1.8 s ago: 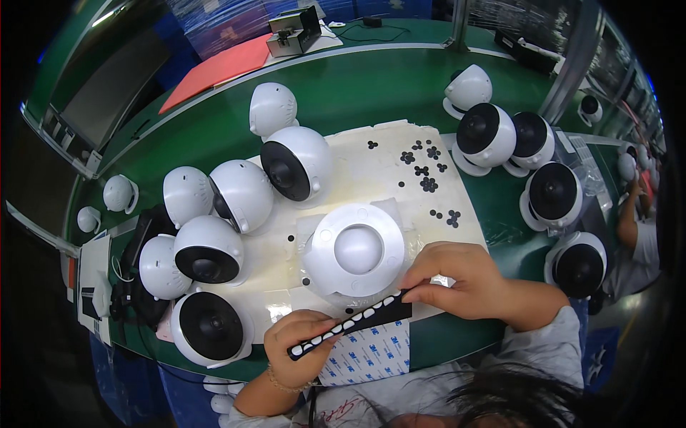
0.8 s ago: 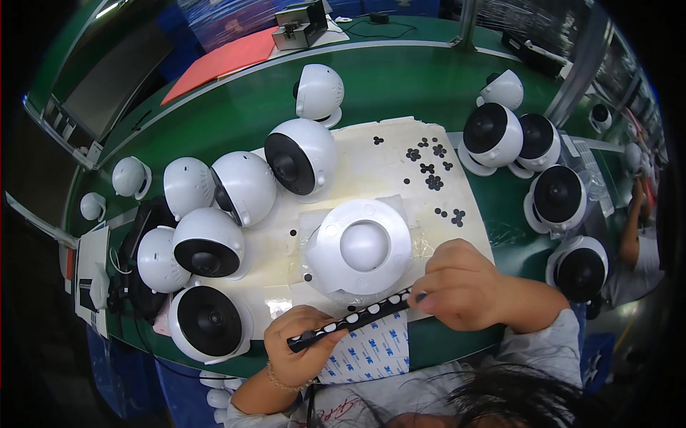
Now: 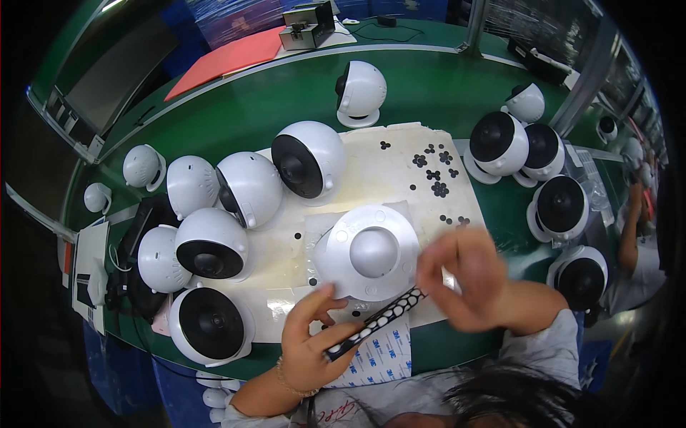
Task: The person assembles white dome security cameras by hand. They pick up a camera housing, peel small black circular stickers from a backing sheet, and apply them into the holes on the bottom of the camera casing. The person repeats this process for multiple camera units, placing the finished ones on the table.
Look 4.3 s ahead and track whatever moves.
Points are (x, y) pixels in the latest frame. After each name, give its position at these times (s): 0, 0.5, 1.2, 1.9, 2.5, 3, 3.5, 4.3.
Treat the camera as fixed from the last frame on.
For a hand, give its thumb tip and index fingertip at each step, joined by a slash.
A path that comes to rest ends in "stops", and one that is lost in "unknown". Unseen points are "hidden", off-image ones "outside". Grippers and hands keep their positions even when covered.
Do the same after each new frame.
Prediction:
white dome security camera: (367, 255) (368, 262) (365, 259) (351, 264) (361, 259) (362, 258) (370, 257) (374, 257)
right hand: (424, 292)/(422, 260) (404, 231)/(405, 145) (401, 243)/(397, 196) (375, 262)/(353, 223) (398, 304)/(401, 296) (405, 313)/(399, 293) (394, 332)/(398, 320) (424, 274)/(421, 268)

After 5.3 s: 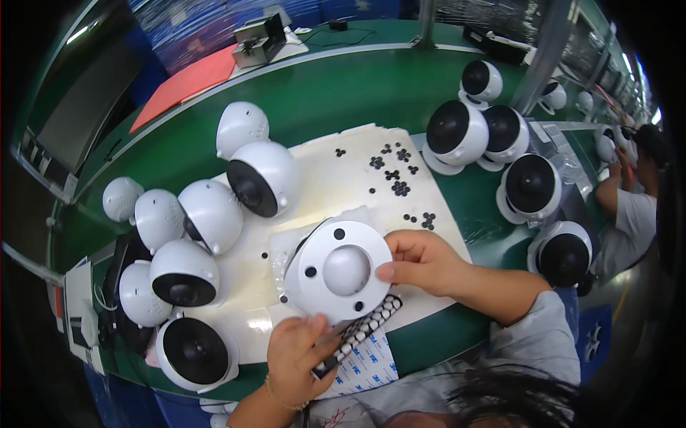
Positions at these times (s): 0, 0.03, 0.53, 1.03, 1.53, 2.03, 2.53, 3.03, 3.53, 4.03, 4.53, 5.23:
white dome security camera: (338, 269) (348, 264) (354, 72) (461, 92) stops
white dome security camera: (242, 129) (242, 129) (242, 129) (276, 89) (319, 225) (320, 267) (320, 267) (320, 267) (331, 274) (335, 272) (329, 275) (342, 267)
black sticker backing sheet: (362, 331) (364, 333) (363, 332) (359, 328) (356, 330) (341, 343) (346, 332) (353, 323) (364, 327) stops
left hand: (338, 355)/(336, 341) (337, 359)/(338, 344) (334, 357)/(339, 343) (348, 352)/(341, 328) (346, 358)/(336, 342) (339, 353)/(331, 339) (331, 348)/(325, 337) (331, 344)/(326, 329) (334, 355)/(335, 340) stops
right hand: (386, 268)/(370, 257) (393, 255)/(378, 245) (367, 128)/(369, 125) (301, 137)/(295, 122) (383, 175)/(371, 173) (353, 347)/(339, 335) (370, 364)/(349, 373) (366, 347)/(355, 353) (367, 241)/(358, 174) (370, 258)/(350, 241) (333, 269)/(307, 212) (367, 303)/(361, 295)

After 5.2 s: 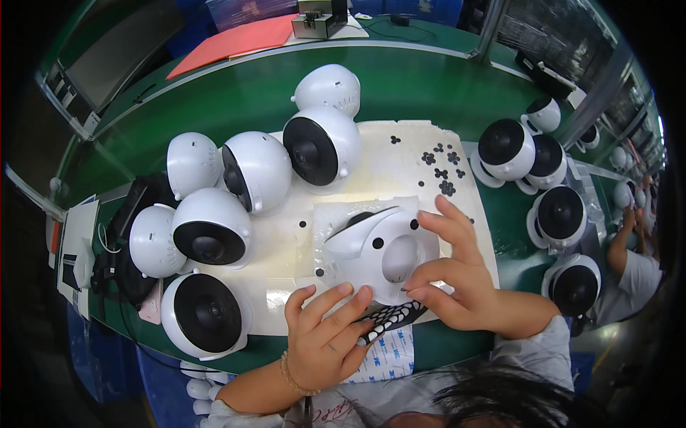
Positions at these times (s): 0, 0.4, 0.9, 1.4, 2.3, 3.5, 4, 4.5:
white dome security camera: (381, 253) (376, 252) (381, 254) (384, 253) (389, 252) (414, 81) stops
white dome security camera: (327, 92) (327, 92) (327, 92) (327, 92) (327, 92) (473, 98) (403, 214) (385, 243)
black sticker backing sheet: (391, 318) (389, 319) (388, 319) (390, 319) (395, 318) (403, 328) (398, 325) (362, 319)
left hand: (364, 337)/(362, 324) (371, 336)/(359, 322) (377, 336)/(361, 327) (378, 340)/(355, 328) (375, 340)/(353, 327) (376, 352)/(403, 338) (362, 352)/(390, 329) (354, 326)/(349, 312)
right hand: (412, 291)/(410, 281) (401, 302)/(399, 293) (410, 329)/(411, 308) (422, 315)/(422, 313) (434, 280)/(442, 256) (444, 118)/(453, 111) (444, 173)/(429, 175) (408, 327)/(409, 293)

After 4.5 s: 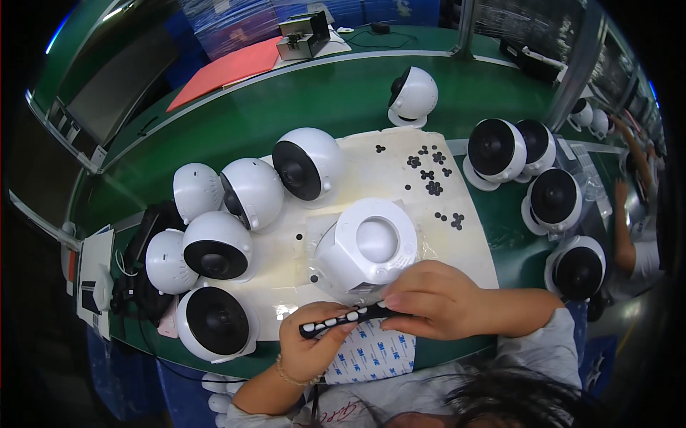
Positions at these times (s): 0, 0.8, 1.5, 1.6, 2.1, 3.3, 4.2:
white dome security camera: (367, 246) (367, 246) (367, 246) (367, 246) (368, 249) (357, 259) (359, 252)
black sticker backing sheet: (352, 318) (363, 324) (355, 320) (351, 325) (378, 313) (372, 326) (377, 322)
left hand: (349, 326)/(342, 312) (353, 334)/(351, 320) (355, 328)/(349, 317) (356, 329)/(352, 315) (356, 333)/(362, 316) (357, 341)/(362, 321) (361, 334)/(362, 319)
right hand: (394, 323)/(386, 289) (396, 324)/(383, 302) (392, 328)/(378, 325) (392, 337)/(375, 341) (401, 218)/(395, 147) (370, 249)/(351, 200) (399, 288)/(397, 284)

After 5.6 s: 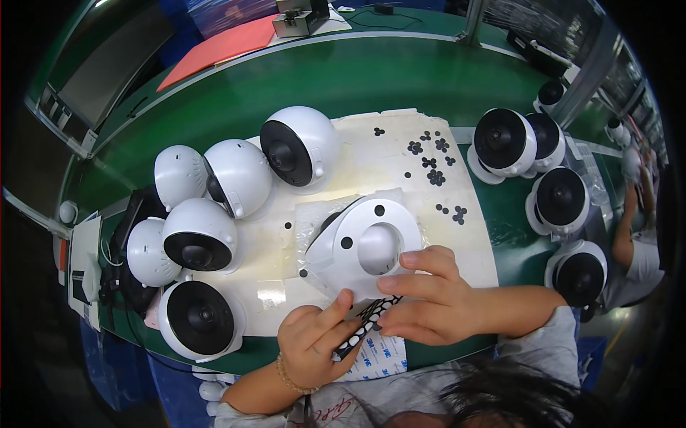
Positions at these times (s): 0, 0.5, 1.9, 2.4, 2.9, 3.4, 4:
white dome security camera: (364, 246) (361, 250) (370, 247) (372, 245) (373, 247) (372, 248) (435, 80)
black sticker backing sheet: (368, 322) (367, 322) (369, 316) (365, 322) (364, 325) (365, 323) (379, 314)
right hand: (392, 327)/(388, 321) (413, 337)/(408, 328) (411, 327)/(406, 321) (420, 258)/(422, 254) (421, 264)/(423, 255) (411, 255)/(394, 239) (412, 126)/(414, 122)

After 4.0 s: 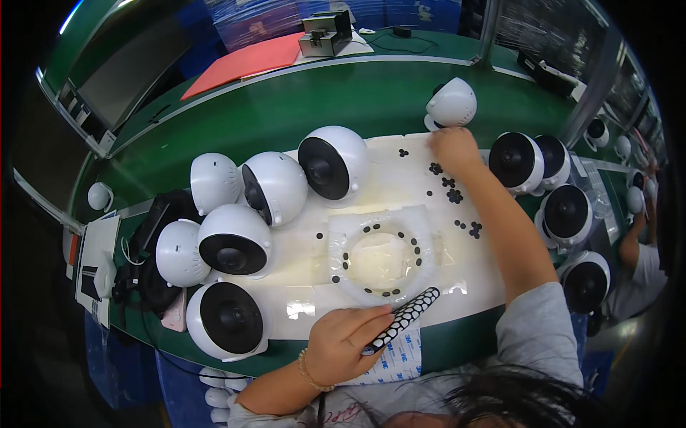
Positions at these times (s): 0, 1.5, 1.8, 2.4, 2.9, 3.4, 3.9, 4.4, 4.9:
white dome security camera: (451, 105) (540, 116) stops
white dome security camera: (333, 163) (333, 163) (333, 163) (333, 163) (333, 163) (333, 163) (386, 268) stops
black sticker backing sheet: (403, 318) (384, 321) (382, 325) (372, 318) (379, 315) (392, 319) stops
left hand: (380, 341)/(389, 318) (363, 333)/(358, 321) (356, 336)/(355, 324) (355, 327)/(344, 319) (359, 329)/(343, 327) (372, 326)/(363, 318) (371, 341)/(371, 328) stops
right hand: (430, 148)/(432, 145) (425, 316)/(418, 284) (438, 321)/(432, 312) (450, 305)/(464, 282) (431, 300)/(453, 263) (453, 262)/(478, 183) (429, 229)/(432, 154) (423, 238)/(438, 175) (393, 249)/(400, 176)

